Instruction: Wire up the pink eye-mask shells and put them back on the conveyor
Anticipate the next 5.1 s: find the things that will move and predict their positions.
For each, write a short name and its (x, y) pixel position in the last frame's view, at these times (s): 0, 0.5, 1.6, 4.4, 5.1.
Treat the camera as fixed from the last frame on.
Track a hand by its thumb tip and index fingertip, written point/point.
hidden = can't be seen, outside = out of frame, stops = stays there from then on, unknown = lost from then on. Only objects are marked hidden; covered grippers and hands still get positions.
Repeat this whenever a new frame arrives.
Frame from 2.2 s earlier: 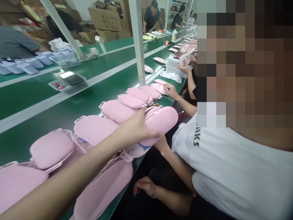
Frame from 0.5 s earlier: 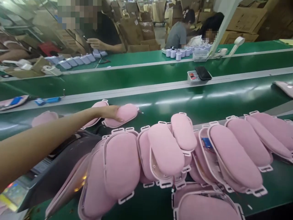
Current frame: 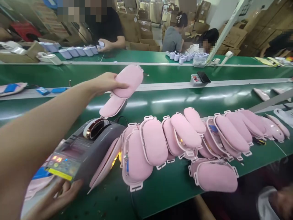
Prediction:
pink eye-mask shell: hidden outside (166, 191) stops
pink eye-mask shell: (195, 120) (195, 120) (195, 120) (195, 120) (190, 126)
pink eye-mask shell: (136, 159) (136, 159) (139, 151) (132, 158) (137, 156)

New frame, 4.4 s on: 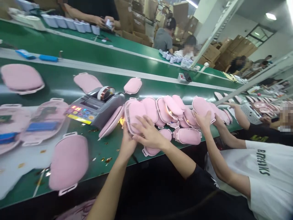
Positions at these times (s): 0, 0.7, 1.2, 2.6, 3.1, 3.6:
pink eye-mask shell: (179, 102) (176, 102) (186, 101) (177, 96) (195, 94) (207, 143)
left hand: (143, 130)/(126, 118) (144, 131)/(125, 122) (147, 133)/(133, 122) (145, 143)/(148, 132) (163, 154)/(166, 143) (183, 180)/(184, 173)
right hand: (137, 132)/(134, 121) (181, 102)/(176, 100) (174, 117)/(172, 111) (173, 100)/(180, 93) (192, 100)/(203, 90) (197, 149)/(208, 139)

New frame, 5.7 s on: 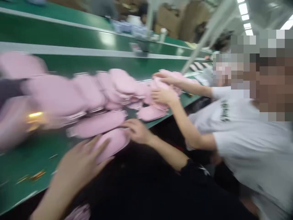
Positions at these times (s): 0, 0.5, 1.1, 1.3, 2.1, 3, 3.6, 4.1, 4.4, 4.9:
pink eye-mask shell: (98, 123) (98, 123) (108, 127) (109, 120) (86, 87) stops
pink eye-mask shell: (111, 142) (99, 157) (96, 158) (95, 158) (93, 141) (87, 136) (85, 138) (89, 138) (86, 139) (87, 141)
right hand: (118, 133)/(114, 133) (103, 137)/(96, 116) (118, 140)/(106, 121) (112, 130)/(107, 107) (119, 130)/(118, 130) (92, 145)/(86, 152) (88, 150)/(89, 153) (93, 145)/(95, 146) (89, 146)/(97, 146) (97, 153)/(92, 152)

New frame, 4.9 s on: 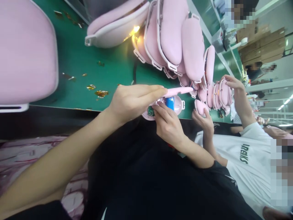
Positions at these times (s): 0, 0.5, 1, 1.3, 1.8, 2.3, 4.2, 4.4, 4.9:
pink eye-mask shell: (165, 103) (160, 89) (162, 95) (162, 97) (164, 98) (152, 107) (209, 95) stops
pink eye-mask shell: hidden hidden hidden hidden hidden hidden (179, 108) (173, 107) (170, 103)
left hand: (153, 95)/(166, 92) (156, 79)/(161, 71) (161, 85)/(166, 79) (158, 88)/(169, 82) (158, 90)/(171, 85) (149, 117)/(162, 113) (169, 114)/(186, 106) (164, 115)/(178, 105) (169, 95)/(164, 89)
right hand: (156, 116)/(149, 110) (142, 108)/(137, 106) (159, 109)/(153, 110) (158, 109)/(157, 111) (158, 113)/(156, 117) (163, 125)/(172, 103) (205, 107)/(208, 105) (206, 108)/(210, 106) (185, 102)/(183, 104)

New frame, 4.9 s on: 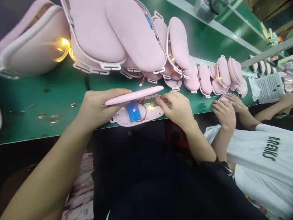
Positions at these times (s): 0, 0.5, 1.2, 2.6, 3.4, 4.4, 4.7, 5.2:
left hand: (126, 98)/(126, 91) (125, 99)/(132, 96) (130, 100)/(135, 95) (129, 101)/(135, 95) (129, 101)/(134, 96) (124, 97)/(129, 93) stops
right hand: (157, 100)/(159, 102) (133, 107)/(138, 111) (154, 103)/(152, 105) (147, 112)/(147, 113) (155, 104)/(150, 105) (159, 96)/(158, 97) (154, 103)/(153, 103) (152, 99)/(149, 101)

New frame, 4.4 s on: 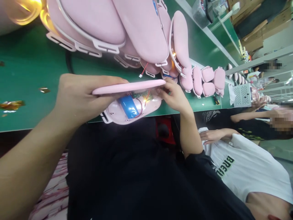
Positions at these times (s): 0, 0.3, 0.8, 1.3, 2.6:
pink eye-mask shell: (131, 99) (129, 98) (129, 99) (130, 99) (141, 100)
left hand: (120, 87)/(127, 83) (125, 87)/(125, 83) (124, 88)/(125, 83) (123, 87)/(125, 83) (128, 100)/(140, 93)
right hand: (157, 91)/(155, 92) (152, 97)/(151, 97) (149, 93)/(145, 96) (151, 94)/(146, 96) (156, 97)/(151, 100)

